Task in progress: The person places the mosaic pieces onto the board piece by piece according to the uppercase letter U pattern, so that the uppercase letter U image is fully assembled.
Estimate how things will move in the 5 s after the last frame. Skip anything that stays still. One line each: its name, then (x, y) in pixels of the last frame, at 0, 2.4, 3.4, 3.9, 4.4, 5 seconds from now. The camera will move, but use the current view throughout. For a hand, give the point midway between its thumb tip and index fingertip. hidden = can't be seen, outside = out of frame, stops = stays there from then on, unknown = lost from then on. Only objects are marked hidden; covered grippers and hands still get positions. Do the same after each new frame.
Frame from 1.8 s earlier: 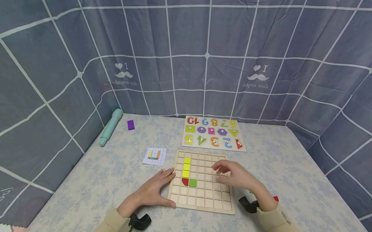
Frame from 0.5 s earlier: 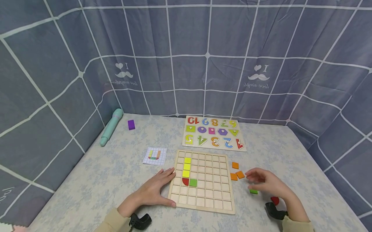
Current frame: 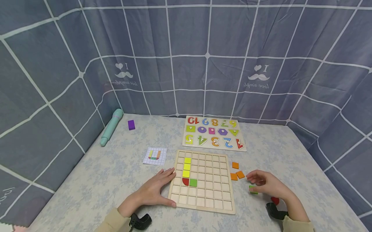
green square mosaic tile: (253, 189) (243, 182) (208, 179) (202, 181) (200, 183) (201, 184)
right hand: (245, 184) (237, 181) (203, 180) (197, 182) (197, 183) (205, 174)

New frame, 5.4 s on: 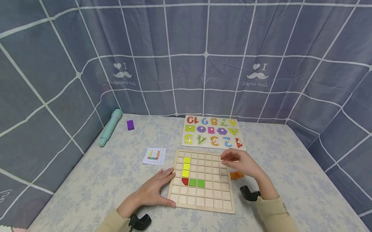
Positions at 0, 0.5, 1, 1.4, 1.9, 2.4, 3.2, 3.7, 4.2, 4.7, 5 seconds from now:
red quarter-circle mosaic tile: (275, 199) (275, 199) (275, 199) (275, 199) (275, 199) (275, 199) (273, 196) (265, 188) (253, 178) (229, 173) (218, 173)
right hand: (220, 161) (240, 162) (259, 173) (269, 186) (272, 194) (270, 194) (269, 197) (262, 191) (247, 180) (226, 175) (215, 175)

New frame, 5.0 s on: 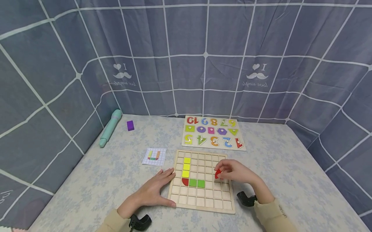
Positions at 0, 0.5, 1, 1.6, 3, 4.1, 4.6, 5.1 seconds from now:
red quarter-circle mosaic tile: (218, 173) (211, 177) (209, 183) stops
right hand: (216, 175) (208, 179) (208, 185) (208, 184) (236, 169) (240, 174) stops

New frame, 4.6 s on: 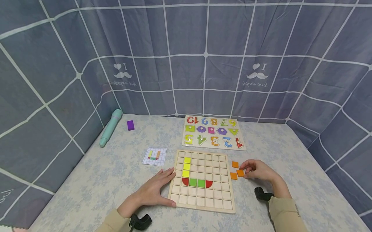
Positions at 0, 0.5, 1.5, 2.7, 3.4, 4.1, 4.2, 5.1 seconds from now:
orange square mosaic tile: (240, 173) (240, 172) (230, 163) (210, 175) stops
right hand: (240, 173) (240, 174) (230, 165) (209, 177) (211, 174) (229, 162) (230, 161) (232, 164)

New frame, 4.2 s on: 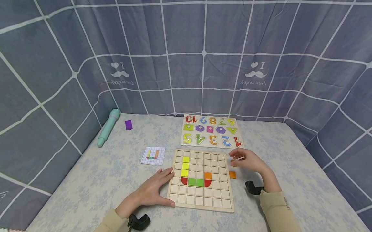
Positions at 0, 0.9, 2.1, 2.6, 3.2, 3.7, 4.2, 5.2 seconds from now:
orange square mosaic tile: hidden (233, 163) (234, 164) (232, 162) (222, 158) (210, 163) (208, 168) (207, 168)
right hand: (229, 160) (231, 163) (232, 165) (230, 163) (220, 159) (208, 164) (204, 168) (207, 167)

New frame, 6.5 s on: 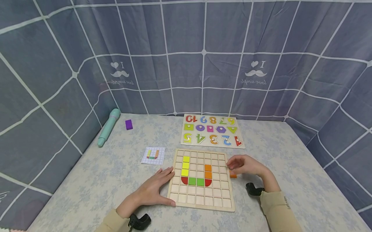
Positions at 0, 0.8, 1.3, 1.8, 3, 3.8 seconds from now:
orange square mosaic tile: (233, 175) (233, 173) (232, 172) (234, 168) (211, 159) (208, 162)
right hand: (228, 170) (231, 175) (231, 172) (232, 168) (209, 160) (206, 162)

